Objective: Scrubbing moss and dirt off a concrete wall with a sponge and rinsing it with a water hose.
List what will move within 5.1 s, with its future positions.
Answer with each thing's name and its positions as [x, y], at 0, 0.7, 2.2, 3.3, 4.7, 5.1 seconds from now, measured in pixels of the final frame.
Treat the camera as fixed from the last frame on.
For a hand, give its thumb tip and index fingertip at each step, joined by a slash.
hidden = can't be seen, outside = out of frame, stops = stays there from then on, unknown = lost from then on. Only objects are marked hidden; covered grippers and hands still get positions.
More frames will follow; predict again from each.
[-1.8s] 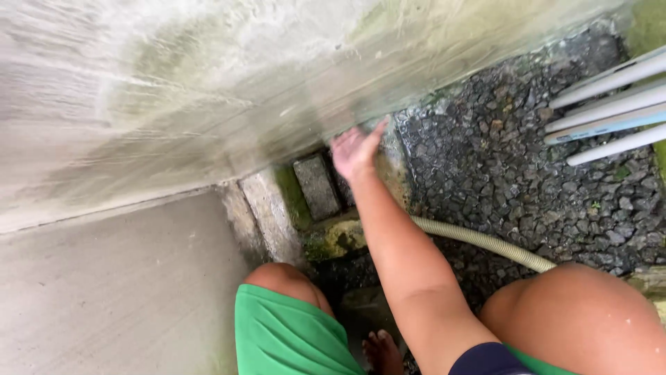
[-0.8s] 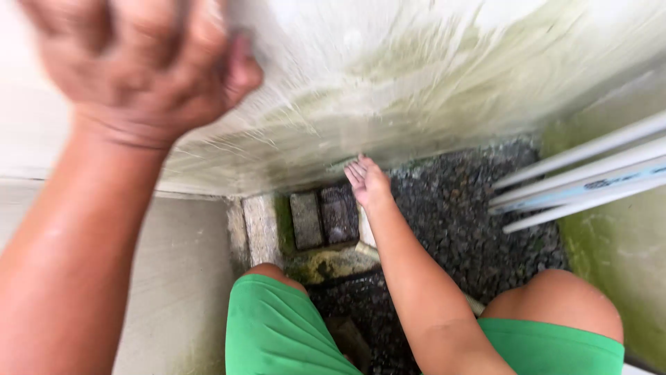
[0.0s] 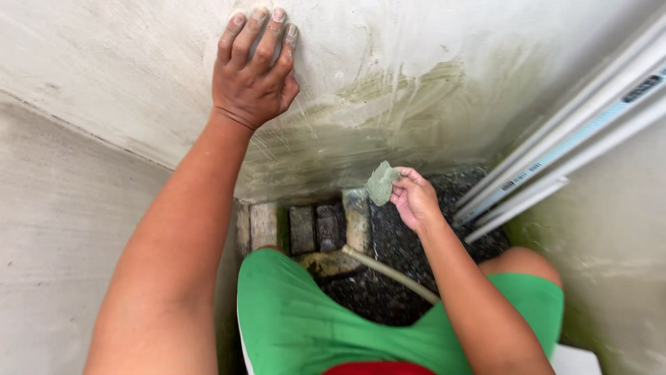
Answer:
green scouring sponge: [382, 183] [536, 62] [120, 275] outside outside hidden
left hand: [279, 65]/[289, 32] outside [124, 258]/[124, 235] outside/[313, 343] outside unknown
right hand: [396, 180]/[395, 171] outside unknown

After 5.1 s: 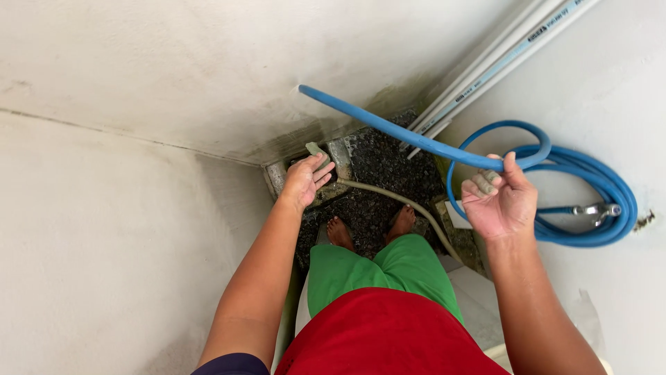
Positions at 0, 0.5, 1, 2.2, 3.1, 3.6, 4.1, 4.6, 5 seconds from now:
green scouring sponge: [316, 153] [330, 136] [314, 159] [251, 166] [200, 133] [195, 132] [198, 142] [201, 135] [201, 137]
blue water hose: [536, 172] [517, 142] [435, 166] [277, 211] [262, 220] [265, 219] [266, 219] [267, 222] [267, 225]
left hand: [318, 155]/[322, 154] [314, 131]/[324, 141] [320, 169]/[325, 167] [239, 194]/[246, 184] [241, 198]/[243, 186] [245, 198]/[247, 185] [244, 199]/[247, 186] [246, 203]/[247, 189] [247, 205]/[248, 190]
right hand: [514, 154]/[497, 161] [481, 114]/[467, 123] [419, 163]/[420, 190] [232, 156]/[244, 163] [195, 135]/[210, 141] [190, 137]/[193, 142] [187, 135]/[191, 140] [193, 133]/[205, 141] [189, 131]/[196, 136]

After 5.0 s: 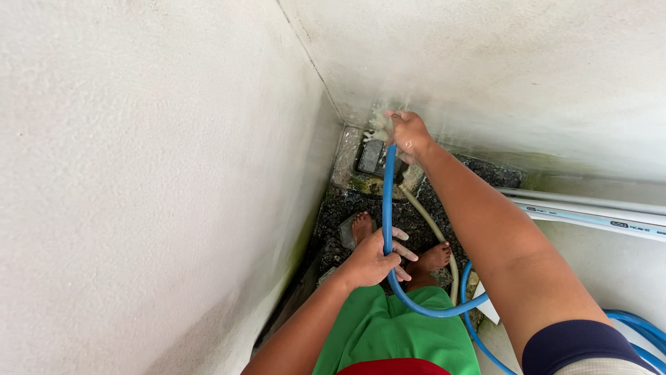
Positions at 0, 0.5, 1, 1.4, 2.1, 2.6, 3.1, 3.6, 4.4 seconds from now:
green scouring sponge: [390, 127] [396, 141] [396, 155] [401, 209] [366, 171] [324, 96] [337, 85] [281, 61] [327, 81]
blue water hose: [408, 302] [412, 310] [421, 323] [428, 321] [494, 296] [511, 326] [533, 351] [505, 362] outside
left hand: [396, 258]/[403, 237] [396, 265]/[405, 242] [410, 278]/[414, 259] [428, 287]/[435, 270] [361, 164]/[367, 161] [308, 92]/[314, 78] [343, 67]/[339, 69] [290, 63]/[274, 57] [322, 82]/[332, 80]
right hand: [388, 114]/[383, 118] [400, 132]/[390, 122] [412, 150]/[402, 148] [410, 177]/[401, 194] [451, 184]/[450, 166] [455, 199]/[450, 174] [472, 225]/[453, 191] [428, 206]/[408, 167] [432, 250]/[413, 214]

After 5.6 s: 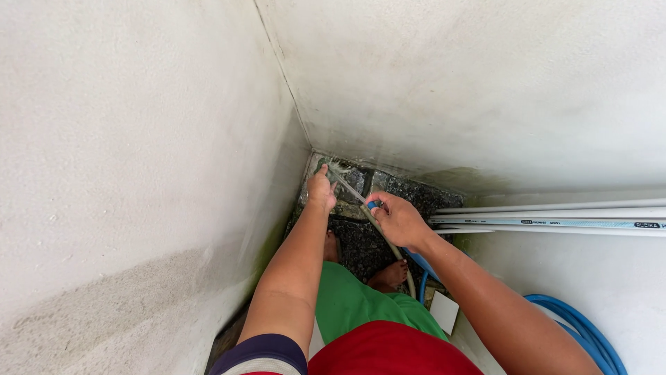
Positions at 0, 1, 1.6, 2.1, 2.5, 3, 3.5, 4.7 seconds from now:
green scouring sponge: [324, 168] [330, 161] [325, 161] [330, 161] [332, 160] [332, 161] [326, 161] [337, 164]
blue water hose: [421, 262] [424, 253] [424, 249] [427, 246] [426, 246] stops
left hand: [325, 164]/[326, 166] [326, 162]/[322, 162] [323, 161]/[320, 161] [320, 159]/[324, 155] [321, 157]/[327, 154] [320, 157]/[325, 154] [320, 156]/[325, 158] [330, 152]/[332, 151]
right hand: [374, 213]/[367, 207] [376, 205]/[368, 200] [376, 204]/[368, 200] [380, 199]/[373, 196] [377, 200]/[369, 197] [378, 199]/[371, 195] [377, 198]/[370, 193] [377, 192]/[372, 186]

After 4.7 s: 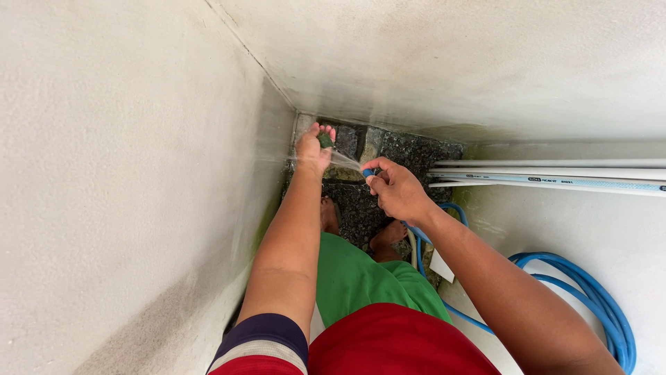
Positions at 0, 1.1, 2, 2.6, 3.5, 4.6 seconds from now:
green scouring sponge: [325, 140] [312, 165] [290, 210] [292, 221] [295, 227] [313, 214]
blue water hose: [421, 235] [431, 238] [483, 282] [471, 275] [474, 272] [505, 314]
left hand: [315, 126]/[318, 125] [304, 151]/[311, 158] [290, 200]/[290, 202] [293, 209]/[292, 212] [295, 215]/[292, 217] [324, 215]/[319, 214]
right hand: [369, 181]/[363, 173] [383, 177]/[378, 168] [444, 204]/[436, 195] [441, 212]/[437, 207] [450, 211]/[448, 205] [540, 253]/[542, 250]

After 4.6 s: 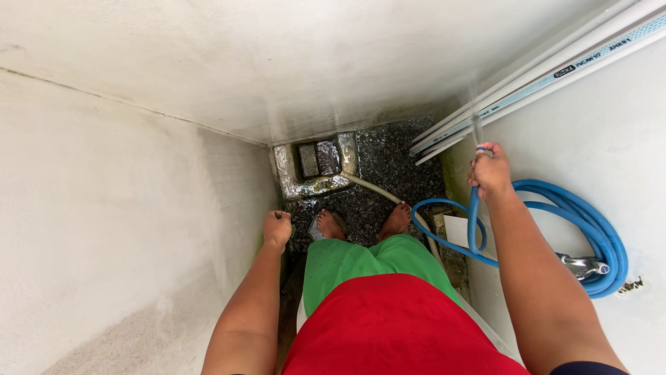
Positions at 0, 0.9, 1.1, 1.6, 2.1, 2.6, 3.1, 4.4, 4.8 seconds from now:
green scouring sponge: [279, 216] [282, 219] [281, 219] [307, 204] [314, 210] [291, 223] [295, 221] [298, 231] [290, 237]
blue water hose: [475, 221] [492, 211] [510, 215] [519, 224] [485, 203] [486, 202] [491, 207] [483, 196] [460, 178]
left hand: [288, 212]/[285, 213] [291, 217]/[286, 217] [291, 217]/[285, 218] [315, 203]/[309, 203] [322, 208]/[315, 208] [300, 222]/[293, 222] [302, 220]/[296, 219] [305, 229]/[298, 229] [298, 234]/[290, 234]
right hand: [476, 150]/[478, 146] [512, 136]/[515, 134] [536, 143]/[538, 142] [521, 160]/[522, 156] [490, 130]/[492, 127] [472, 134]/[472, 131] [473, 142]/[471, 139] [439, 146]/[436, 143] [417, 138]/[413, 136]

